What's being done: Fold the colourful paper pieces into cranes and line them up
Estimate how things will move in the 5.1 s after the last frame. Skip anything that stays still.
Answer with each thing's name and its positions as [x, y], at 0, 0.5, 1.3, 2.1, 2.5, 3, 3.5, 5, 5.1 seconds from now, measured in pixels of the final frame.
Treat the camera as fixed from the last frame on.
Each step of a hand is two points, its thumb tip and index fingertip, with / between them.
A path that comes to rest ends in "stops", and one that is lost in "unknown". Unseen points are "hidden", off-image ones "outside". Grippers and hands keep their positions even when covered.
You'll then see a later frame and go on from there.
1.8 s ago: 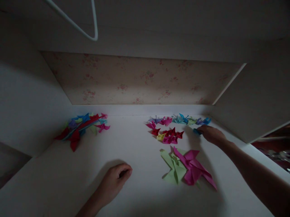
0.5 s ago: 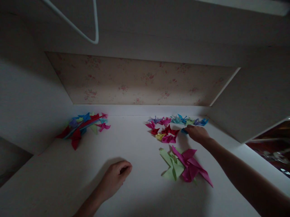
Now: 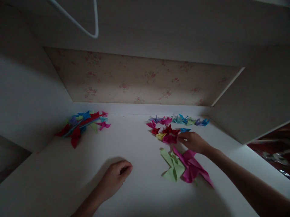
pink paper crane: [104, 125] [104, 125] [104, 125] [104, 125] [104, 125] [104, 125] [104, 125] [140, 163] [142, 161]
left hand: [132, 167]/[132, 172] [132, 167]/[132, 172] [132, 167]/[132, 173] [132, 169]/[134, 174] [129, 174]/[135, 175] [126, 164]/[129, 166] [102, 129]/[99, 130] [134, 162]/[129, 155] [135, 162]/[132, 158]
right hand: [180, 138]/[178, 140] [169, 143]/[164, 142] [165, 146]/[163, 147] [150, 164]/[147, 167] [133, 180]/[129, 181] [133, 180]/[130, 184] [136, 174]/[132, 177] [142, 165]/[142, 163] [143, 165]/[143, 161]

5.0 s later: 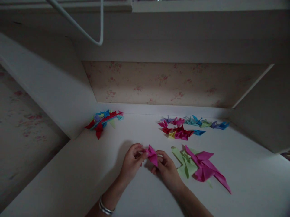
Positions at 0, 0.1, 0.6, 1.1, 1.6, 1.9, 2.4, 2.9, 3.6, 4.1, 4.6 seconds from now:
pink paper crane: [152, 156] [154, 154] [154, 155] [153, 156] [152, 156] [153, 156] [153, 154] [154, 158] [171, 124] [169, 125] [174, 123]
left hand: [147, 152]/[143, 147] [148, 153]/[145, 150] [150, 155]/[150, 154] [149, 155]/[150, 156] [149, 154]/[150, 154] [149, 154]/[150, 155] [148, 153]/[149, 154] [148, 155]/[149, 157] [151, 161]/[154, 164] stops
right hand: [155, 156]/[154, 156] [156, 156]/[155, 154] [155, 157]/[151, 156] [153, 159]/[151, 157] [152, 160]/[150, 158] [153, 159]/[150, 158] [157, 158]/[158, 152] [159, 154]/[160, 158] [176, 125]/[177, 127] [173, 125]/[176, 127] [191, 122]/[189, 124]

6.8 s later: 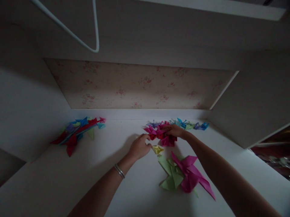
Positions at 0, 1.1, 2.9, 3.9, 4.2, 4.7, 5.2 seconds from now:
yellow paper boat: [157, 149] [157, 149] [159, 145] [156, 143] stops
left hand: [148, 144]/[149, 140] [150, 139]/[151, 139] [156, 142]/[154, 143] [158, 143]/[156, 143] [155, 147]/[154, 147] [131, 160]/[132, 162] [117, 167]/[117, 170]

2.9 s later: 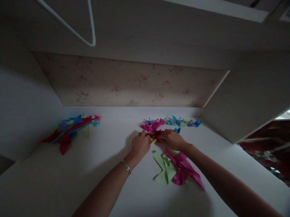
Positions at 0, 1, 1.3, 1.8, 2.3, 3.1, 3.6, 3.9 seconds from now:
blue paper boat: [177, 130] [177, 130] [177, 130] [175, 132] [177, 132] [177, 134] [177, 137] [177, 137]
left hand: [151, 139]/[149, 140] [152, 140]/[150, 140] [149, 144]/[149, 144] [126, 157]/[126, 159] [111, 164]/[112, 167] [111, 165]/[113, 167] [111, 165]/[113, 168] [115, 170]/[118, 172]
right hand: [160, 140]/[159, 141] [167, 141]/[167, 140] [167, 139]/[167, 138] [179, 135]/[175, 132] [180, 135]/[177, 132] [181, 134]/[176, 134] [183, 130]/[181, 128] [142, 159]/[141, 163]

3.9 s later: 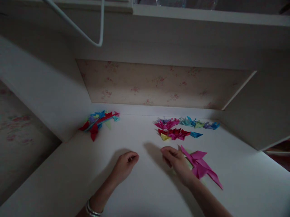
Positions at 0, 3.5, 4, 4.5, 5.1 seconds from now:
right hand: [162, 149]/[161, 154] [138, 169]/[143, 179] [141, 172]/[141, 182] [137, 171]/[139, 179] [137, 172]/[139, 178]

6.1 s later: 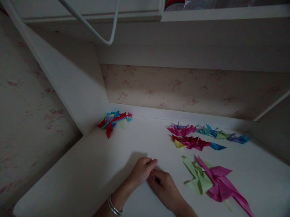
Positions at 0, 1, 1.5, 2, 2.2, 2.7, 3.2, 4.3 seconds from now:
light blue paper boat: [129, 119] [129, 119] hidden hidden hidden [157, 140] [165, 173] [162, 156]
right hand: [149, 176]/[151, 185] [149, 173]/[151, 182] [150, 172]/[152, 182] [150, 173]/[154, 182] [151, 172]/[153, 182] [160, 160]/[157, 165] [166, 161]/[160, 160] [170, 158]/[165, 156]

